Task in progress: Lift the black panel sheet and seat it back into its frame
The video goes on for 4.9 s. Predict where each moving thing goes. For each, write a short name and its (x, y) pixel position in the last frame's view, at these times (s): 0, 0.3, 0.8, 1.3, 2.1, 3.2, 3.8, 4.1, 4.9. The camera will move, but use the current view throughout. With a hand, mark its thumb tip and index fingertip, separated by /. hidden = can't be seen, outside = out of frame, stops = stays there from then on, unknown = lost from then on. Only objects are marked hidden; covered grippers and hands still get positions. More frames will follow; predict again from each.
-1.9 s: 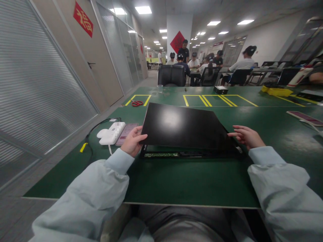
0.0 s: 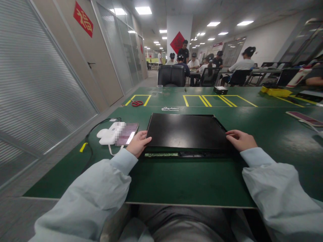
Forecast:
left hand: (155, 139)/(149, 133) (153, 137)/(149, 132) (155, 144)/(151, 139) (155, 143)/(152, 139) (154, 143)/(152, 138) (149, 141)/(151, 132) (149, 137)/(149, 127) (149, 137)/(150, 128) (150, 139)/(150, 130)

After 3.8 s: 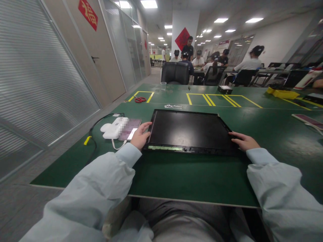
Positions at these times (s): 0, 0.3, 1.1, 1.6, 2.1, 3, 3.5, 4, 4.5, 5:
left hand: (151, 134)/(152, 123) (151, 133)/(152, 124) (153, 136)/(153, 126) (153, 139)/(155, 132) (157, 140)/(158, 133) (160, 145)/(161, 138) (160, 145)/(161, 138) (153, 137)/(155, 130) (150, 138)/(155, 130) (151, 133)/(150, 125)
right hand: (230, 139)/(228, 134) (231, 139)/(228, 134) (230, 139)/(228, 134) (231, 139)/(227, 134) (230, 138)/(228, 133) (228, 149)/(225, 132) (228, 149)/(226, 132) unknown

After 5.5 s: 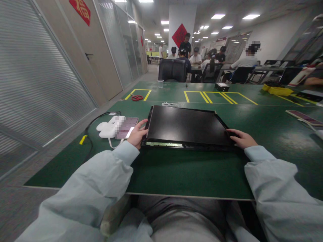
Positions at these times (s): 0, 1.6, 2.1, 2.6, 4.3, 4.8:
black panel sheet: (187, 125) (197, 118) (207, 119) hidden (252, 120) (242, 114)
left hand: (151, 131)/(147, 120) (150, 129)/(153, 119) (158, 140)/(157, 125) (160, 157)/(164, 136) (160, 156)/(164, 137) (160, 137)/(159, 128)
right hand: (229, 137)/(225, 131) (247, 126)/(242, 125) (245, 128)/(247, 124) unknown

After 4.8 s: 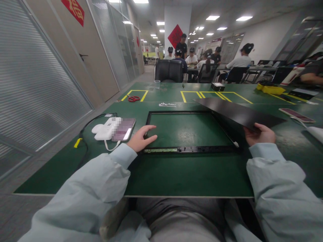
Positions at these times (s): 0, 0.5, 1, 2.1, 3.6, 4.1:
black panel sheet: (238, 113) (195, 117) (180, 121) (183, 125) (184, 126) (184, 128)
left hand: (158, 138)/(156, 129) (143, 121)/(148, 122) (143, 126)/(144, 121) (150, 129)/(150, 125) (154, 131)/(152, 125) (153, 134)/(151, 129)
right hand: (253, 125)/(259, 121) (241, 121)/(242, 116) (228, 128)/(226, 123) (228, 127)/(229, 126) (227, 130)/(225, 131) (227, 130)/(225, 131)

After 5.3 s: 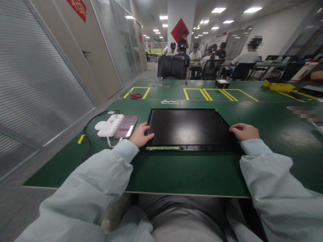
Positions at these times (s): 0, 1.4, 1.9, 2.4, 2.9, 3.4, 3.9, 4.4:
left hand: (154, 135)/(152, 130) (154, 136)/(153, 127) (148, 135)/(151, 126) (148, 131)/(147, 118) (151, 127)/(144, 119) (149, 127)/(151, 121) (153, 130)/(153, 121) (152, 130)/(151, 119)

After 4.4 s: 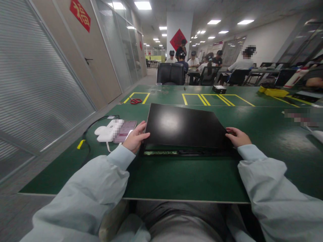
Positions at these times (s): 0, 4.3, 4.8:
black panel sheet: (184, 126) hidden (222, 112)
left hand: (151, 135)/(151, 124) (158, 159)/(161, 139) (150, 127)/(149, 124)

